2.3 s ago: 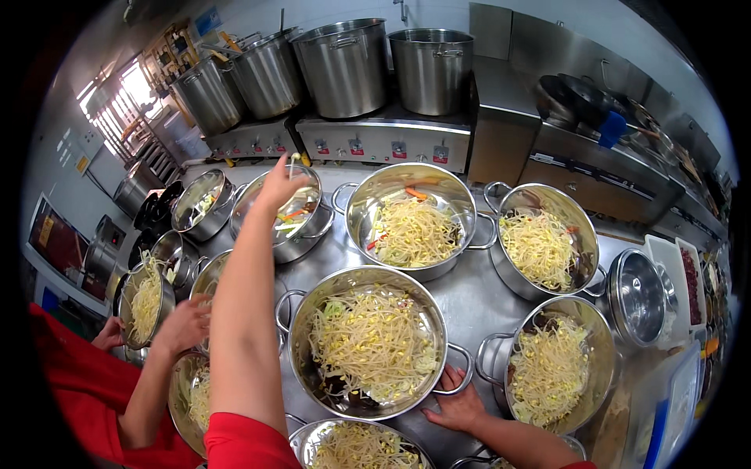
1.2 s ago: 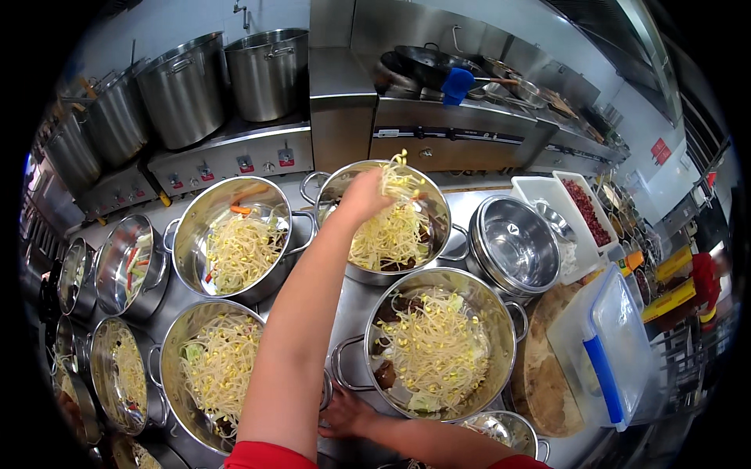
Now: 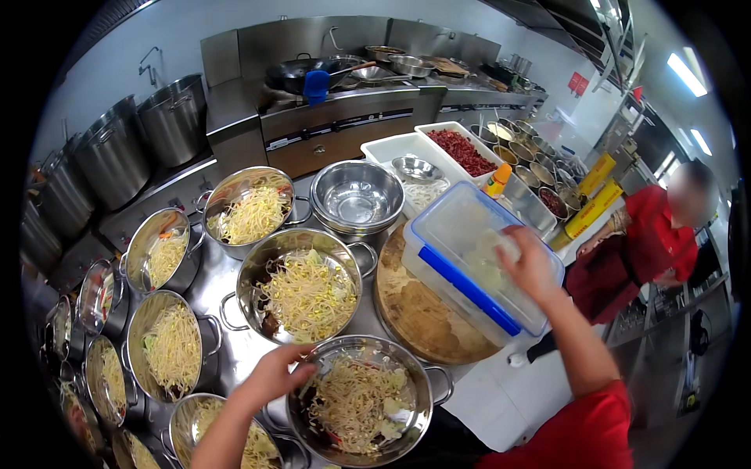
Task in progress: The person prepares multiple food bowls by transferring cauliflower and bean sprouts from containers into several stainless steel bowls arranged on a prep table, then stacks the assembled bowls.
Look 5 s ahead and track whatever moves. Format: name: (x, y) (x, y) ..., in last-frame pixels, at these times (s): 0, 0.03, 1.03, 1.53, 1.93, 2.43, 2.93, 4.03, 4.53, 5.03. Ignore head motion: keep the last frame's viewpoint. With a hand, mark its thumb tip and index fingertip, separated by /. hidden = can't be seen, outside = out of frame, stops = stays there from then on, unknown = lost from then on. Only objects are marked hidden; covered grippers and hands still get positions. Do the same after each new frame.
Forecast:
clear plastic container with blue-clip lid: (481, 263) (482, 265) (484, 275) (484, 284) (497, 295) (468, 373) outside outside outside outside
left hand: (307, 365)/(307, 346) (321, 373)/(320, 353) (487, 296)/(450, 302) (498, 320)/(464, 327) (500, 318)/(461, 320) (501, 423)/(451, 425) outside outside outside (471, 464)/(466, 465)
right hand: (498, 254)/(504, 235) (511, 248)/(519, 231) (529, 250)/(521, 246) (517, 252)/(509, 250) (522, 244)/(514, 242) (528, 230)/(516, 205) outside outside outside (465, 460)/(461, 458)

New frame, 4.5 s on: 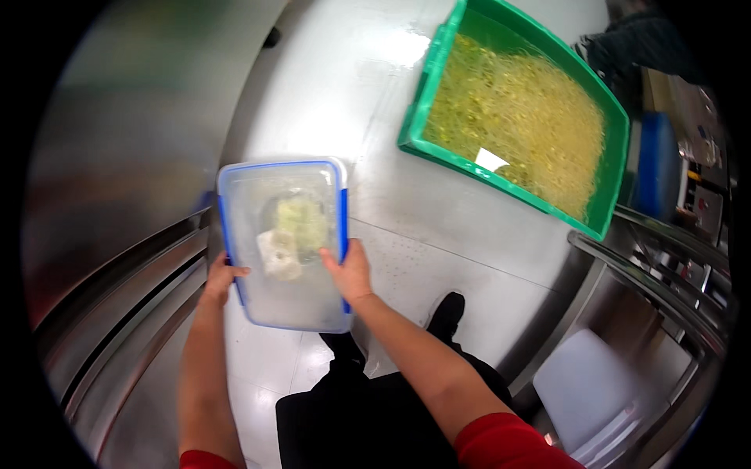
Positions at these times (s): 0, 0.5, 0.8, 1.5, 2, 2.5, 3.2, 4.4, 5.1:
clear plastic container with blue-clip lid: (285, 244) (305, 261) (305, 261) (305, 261) hidden hidden hidden hidden hidden
left hand: (246, 271)/(236, 250) (308, 372)/(307, 354) (400, 431)/(392, 393) unknown
right hand: (322, 256)/(343, 250) (356, 407)/(363, 400) outside unknown

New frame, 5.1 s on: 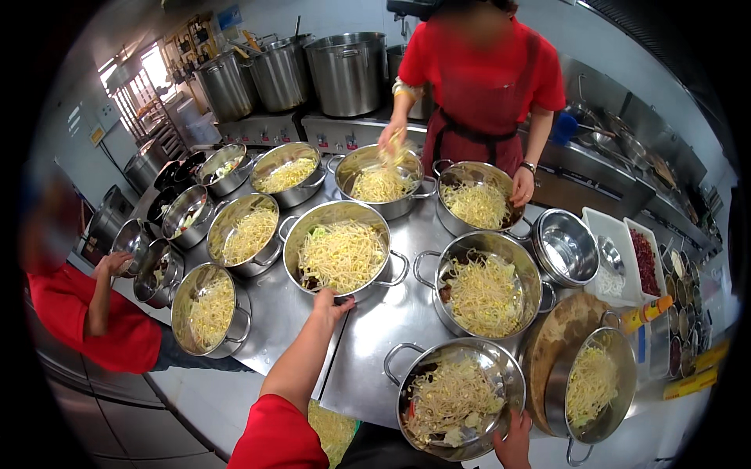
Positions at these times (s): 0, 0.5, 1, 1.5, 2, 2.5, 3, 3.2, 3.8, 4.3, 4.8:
left hand: (336, 292)/(337, 288) (344, 302)/(345, 305) (374, 343)/(369, 325) (366, 352)/(363, 332) (373, 348)/(368, 329) (376, 344)/(372, 325) (376, 345)/(372, 327) (372, 343)/(367, 328) (369, 341)/(367, 323) stops
right hand: (499, 434)/(519, 413) (478, 393)/(493, 369) (478, 235)/(482, 220) (482, 216)/(485, 203) (492, 204)/(501, 187) (348, 264)/(336, 250) (355, 276)/(343, 251) (348, 288)/(341, 276) (507, 280)/(505, 259) (501, 287)/(507, 254) (486, 330)/(490, 322)

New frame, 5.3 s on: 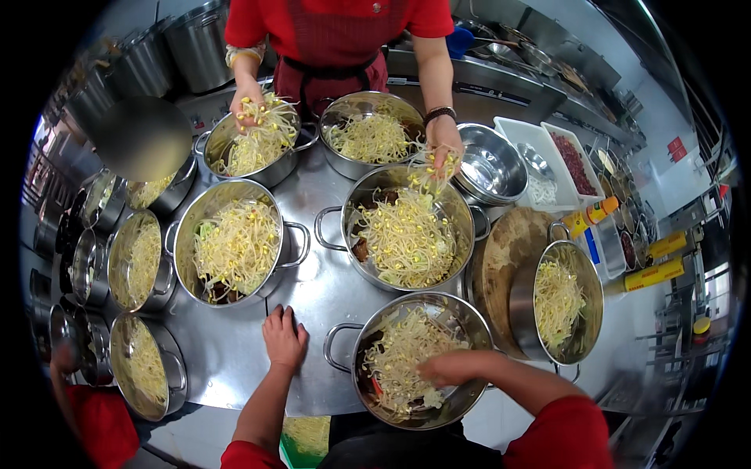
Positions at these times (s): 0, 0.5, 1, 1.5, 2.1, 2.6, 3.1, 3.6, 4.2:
two-handled steel pot of bean sprouts: (407, 229) (407, 229) (407, 229) (407, 229) (407, 229) (407, 229) (404, 230) (406, 229) (428, 355)
left hand: (299, 328)/(289, 311) (298, 330)/(288, 313) (299, 329)/(289, 312) (299, 330)/(289, 313) (298, 329)/(288, 312) (349, 275)/(324, 248) (339, 237)/(312, 236) (319, 218)/(318, 217) (306, 387)/(303, 374)
right hand: (435, 380)/(427, 376) (418, 308)/(413, 304) (448, 190)/(440, 160) (426, 245)/(416, 218) (426, 250)/(420, 230) (438, 289)/(437, 272) (452, 254)/(462, 240) (465, 246)/(463, 232) (500, 389)/(508, 356)

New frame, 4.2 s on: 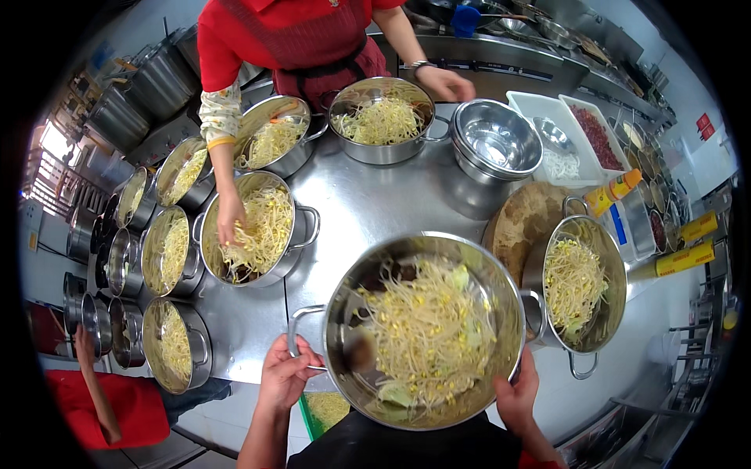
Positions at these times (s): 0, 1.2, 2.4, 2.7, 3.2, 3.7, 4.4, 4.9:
two-handled steel pot of bean sprouts: (424, 331) (435, 328) (410, 272) stops
two-handled steel pot of bean sprouts: (249, 229) (249, 229) (257, 267) (277, 310) (262, 339) (475, 323) (592, 275) (582, 261)
left hand: (304, 355)/(302, 343) (341, 297)/(340, 282) (284, 314)/(285, 300) (268, 355)/(277, 349) (272, 408)/(254, 394) (367, 457)/(358, 418) (547, 298)/(537, 275) (548, 326)/(520, 298)
right hand: (500, 373)/(510, 338) (521, 397)/(515, 390) (423, 386)/(418, 376) (338, 353)/(349, 339) (323, 366)/(322, 366) (571, 361)/(555, 356) (621, 325)/(611, 326) (605, 323)/(593, 319)

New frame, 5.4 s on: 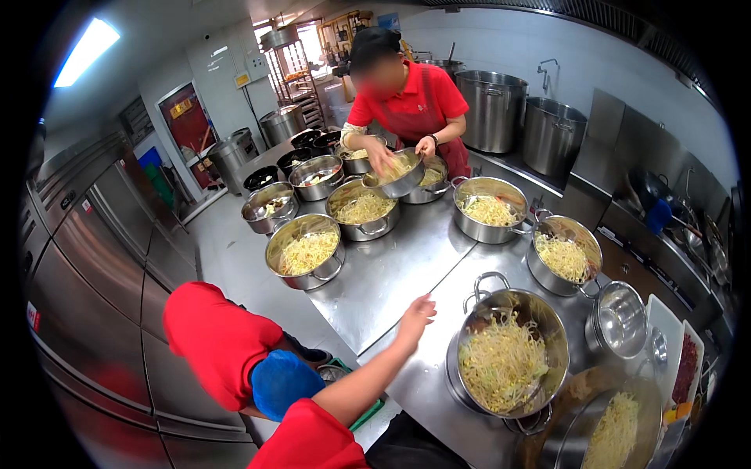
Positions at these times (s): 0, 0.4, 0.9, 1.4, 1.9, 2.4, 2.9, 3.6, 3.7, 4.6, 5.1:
two-handled steel pot of bean sprouts: (305, 250) (305, 251) (305, 254) (305, 251) (307, 256) (309, 255) (310, 271) (454, 272) (586, 355) (636, 445) (632, 442)
left hand: (432, 305)/(432, 297) (304, 271)/(307, 279) (308, 282)/(309, 285) (297, 273)/(288, 277) (314, 261)/(312, 256) (278, 262)/(264, 255) (287, 301)/(291, 299) (375, 305)/(396, 282) (460, 341)/(481, 317) (601, 442)/(596, 440) (632, 377)/(621, 393)
right hand: (519, 420)/(511, 413) (494, 389)/(487, 386) (477, 374)/(471, 372) (468, 367)/(463, 365) (461, 364)/(456, 363) (415, 364)/(410, 363) (411, 378)/(406, 376) (520, 409)/(577, 360) (590, 447)/(649, 404) outside unknown

